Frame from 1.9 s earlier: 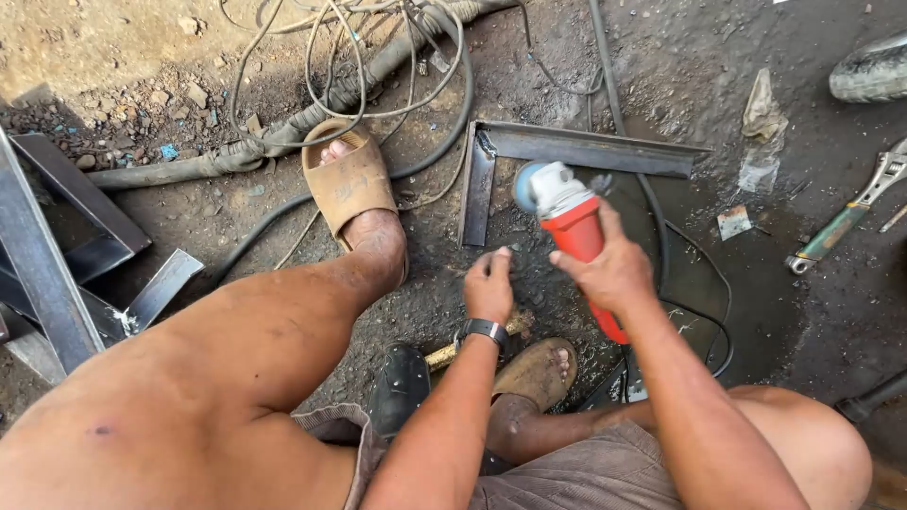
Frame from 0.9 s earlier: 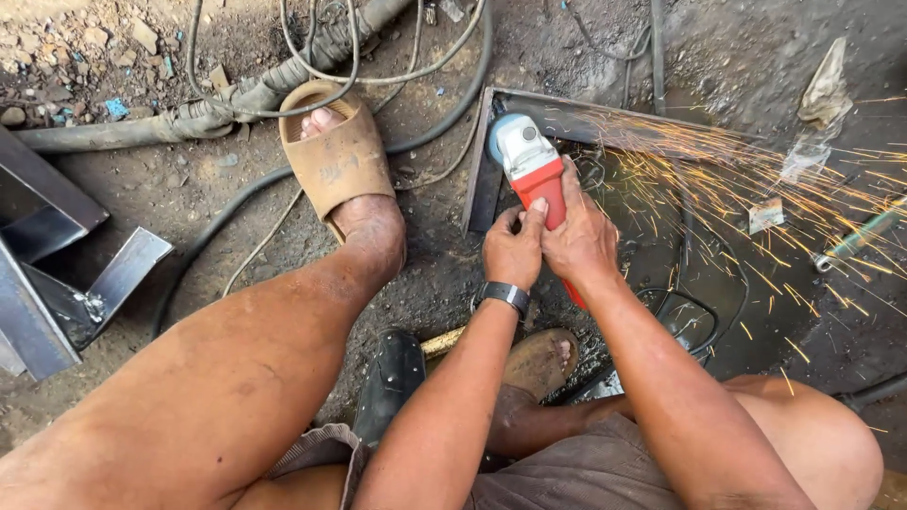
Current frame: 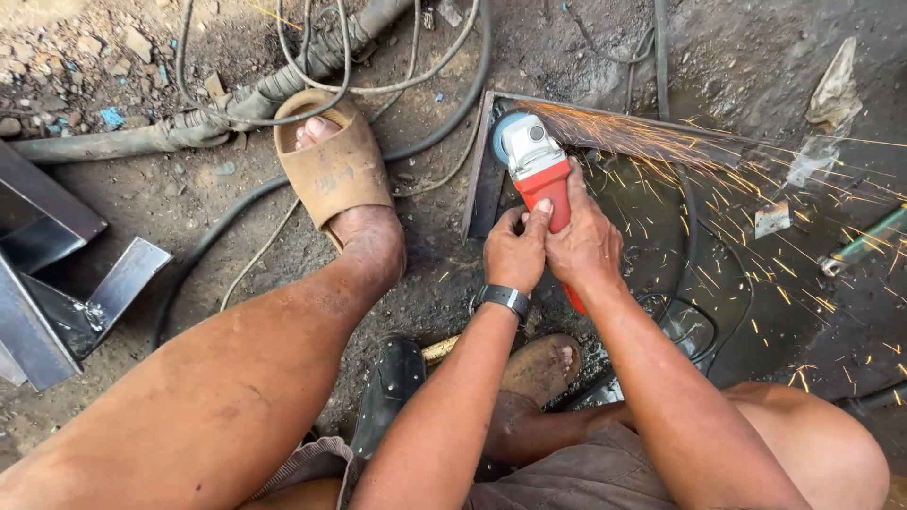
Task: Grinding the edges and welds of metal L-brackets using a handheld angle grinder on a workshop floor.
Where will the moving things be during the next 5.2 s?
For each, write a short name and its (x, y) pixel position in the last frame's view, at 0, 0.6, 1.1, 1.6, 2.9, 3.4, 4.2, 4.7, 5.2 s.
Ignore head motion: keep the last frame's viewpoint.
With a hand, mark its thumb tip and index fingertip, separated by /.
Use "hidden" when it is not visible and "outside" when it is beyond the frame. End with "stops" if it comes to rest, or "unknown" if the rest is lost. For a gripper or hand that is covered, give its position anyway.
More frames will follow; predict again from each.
left hand: (546, 207)/(530, 213) (548, 206)/(533, 212) (543, 205)/(530, 211) (547, 206)/(532, 212) (555, 225)/(540, 228) (552, 224)/(536, 229) stops
right hand: (540, 210)/(573, 160) (541, 207)/(574, 158) (541, 206)/(573, 157) (541, 210)/(575, 158) (543, 230)/(577, 190) (543, 227)/(570, 188) stops

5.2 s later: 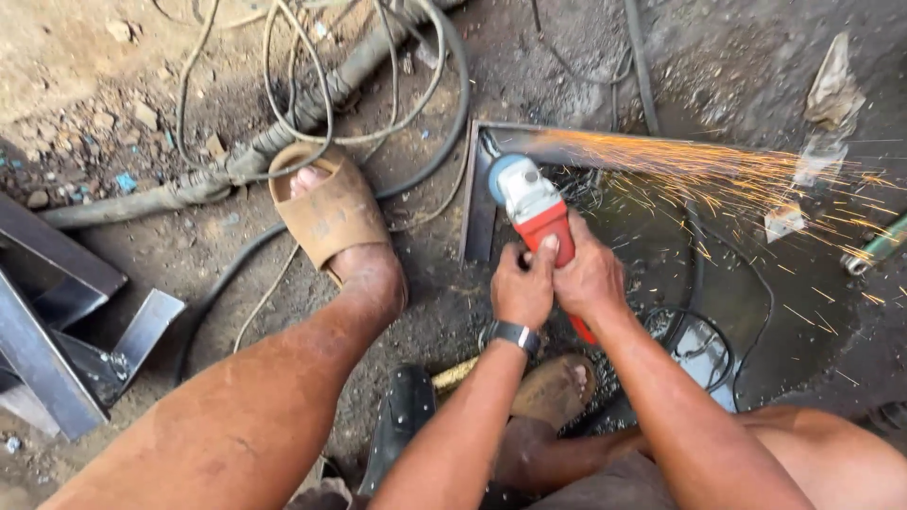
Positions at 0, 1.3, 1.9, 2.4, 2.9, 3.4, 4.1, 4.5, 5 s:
red angle grinder: (543, 227) (536, 213) (526, 204) (533, 201) (533, 201) (537, 199) (558, 234) (538, 223) (544, 221)
left hand: (552, 241)/(535, 252) (542, 223)/(525, 227) (534, 215)/(517, 220) (540, 211)/(523, 218) (543, 211)/(528, 222) (546, 210)/(529, 218) (485, 243)/(464, 219) (560, 233)/(481, 216) (568, 229)/(491, 217)
right hand: (545, 250)/(563, 213) (536, 236)/(559, 189) (531, 234)/(549, 182) (535, 229)/(556, 179) (534, 227)/(556, 180) (536, 226)/(561, 179) (543, 265)/(580, 213) (535, 248)/(562, 205) (540, 252)/(571, 205)

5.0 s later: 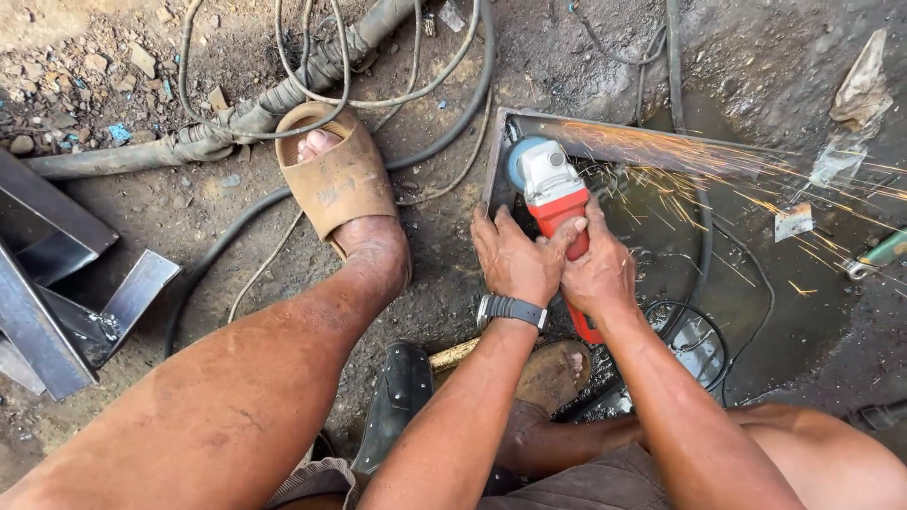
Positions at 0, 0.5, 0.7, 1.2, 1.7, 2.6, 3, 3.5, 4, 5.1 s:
left hand: (584, 221)/(503, 205) (579, 218)/(520, 203) (580, 216)/(520, 203) (581, 222)/(521, 206) (574, 221)/(519, 211) (576, 218)/(523, 206) (578, 225)/(527, 206) (572, 221)/(521, 205) (577, 228)/(526, 210) (572, 248)/(527, 228)

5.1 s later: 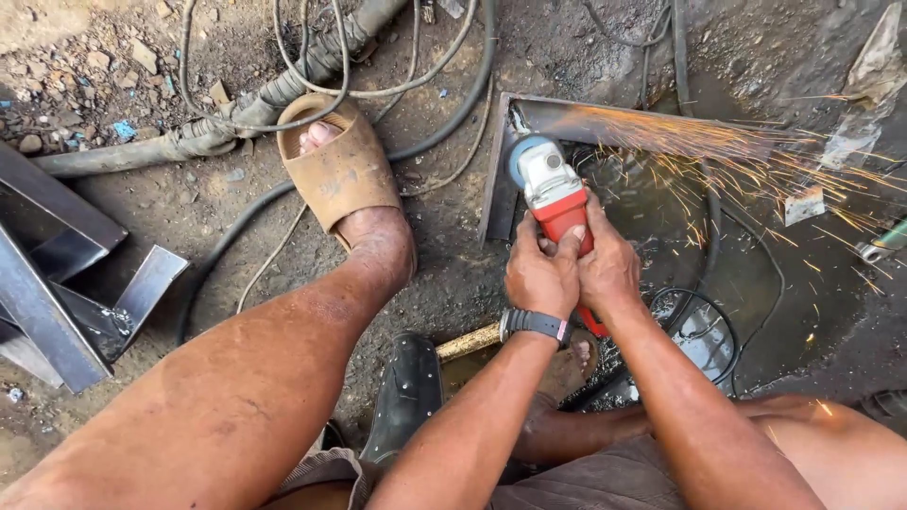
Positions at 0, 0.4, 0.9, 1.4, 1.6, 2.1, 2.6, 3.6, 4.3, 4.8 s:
red angle grinder: (560, 213) (560, 211) (559, 208) (569, 203) (567, 206) (553, 194) (554, 192) (562, 197) (556, 189) (554, 185)
left hand: (581, 235)/(535, 215) (581, 231)/(535, 211) (584, 228)/(533, 211) (588, 220)/(545, 216) (586, 215)/(556, 216) (567, 199)/(541, 206) (569, 197)/(543, 203) (575, 204)/(554, 213) (569, 197)/(546, 205) (570, 193)/(545, 204)
right hand: (570, 235)/(585, 192) (574, 234)/(586, 189) (573, 233)/(584, 188) (569, 228)/(590, 184) (561, 231)/(592, 189) (552, 214)/(580, 172) (551, 212)/(579, 169) (564, 226)/(590, 181) (564, 219)/(588, 171) (560, 216)/(582, 166)

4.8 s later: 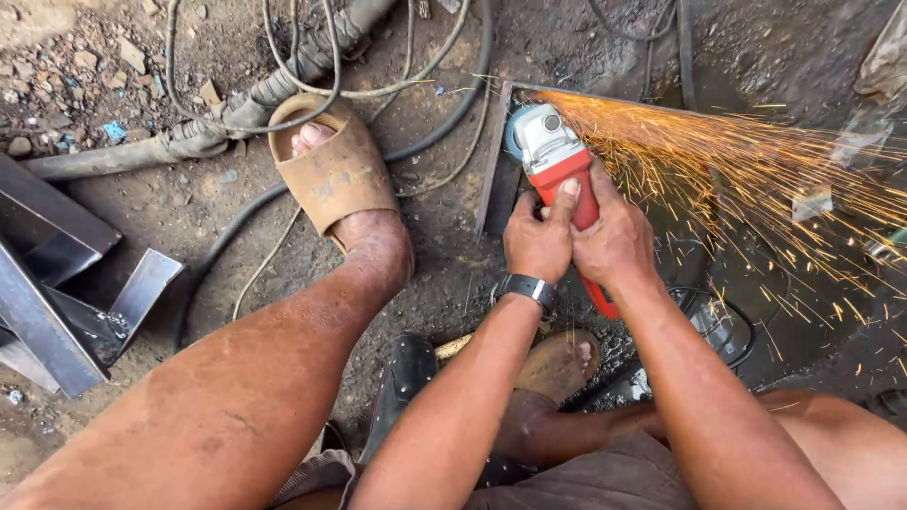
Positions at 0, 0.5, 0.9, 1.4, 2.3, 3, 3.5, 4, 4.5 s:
red angle grinder: (560, 178) (560, 176) (564, 173) (570, 186) (565, 177) (567, 168) (569, 174) (598, 197) (585, 188)
left hand: (576, 188)/(550, 197) (577, 184)/(551, 194) (581, 181)/(556, 191) (584, 194)/(560, 204) (579, 186)/(558, 199) (581, 176)/(559, 190) (586, 181)/(563, 197) (605, 208)/(584, 213) (593, 198)/(572, 204)
right hand: (566, 211)/(590, 160) (568, 211)/(593, 163) (571, 208)/(597, 156) (575, 223)/(603, 166) (572, 212)/(599, 156) (575, 211)/(603, 153) (579, 217)/(602, 159) (596, 225)/(629, 181) (585, 217)/(618, 167)

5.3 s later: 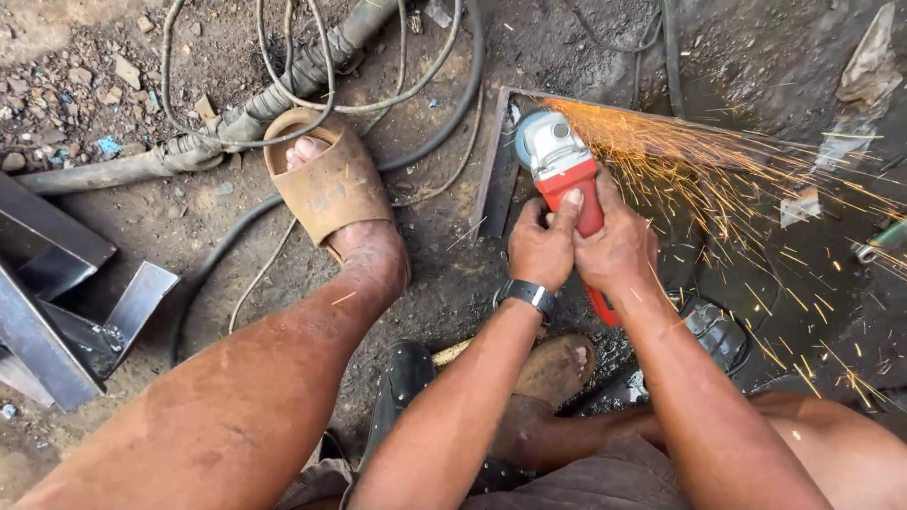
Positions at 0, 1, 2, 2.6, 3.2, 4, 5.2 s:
right hand: (567, 218)/(595, 167) (563, 217)/(587, 161) (572, 221)/(601, 172) (575, 225)/(602, 173) (574, 214)/(599, 164) (570, 218)/(603, 169) (569, 230)/(598, 185)

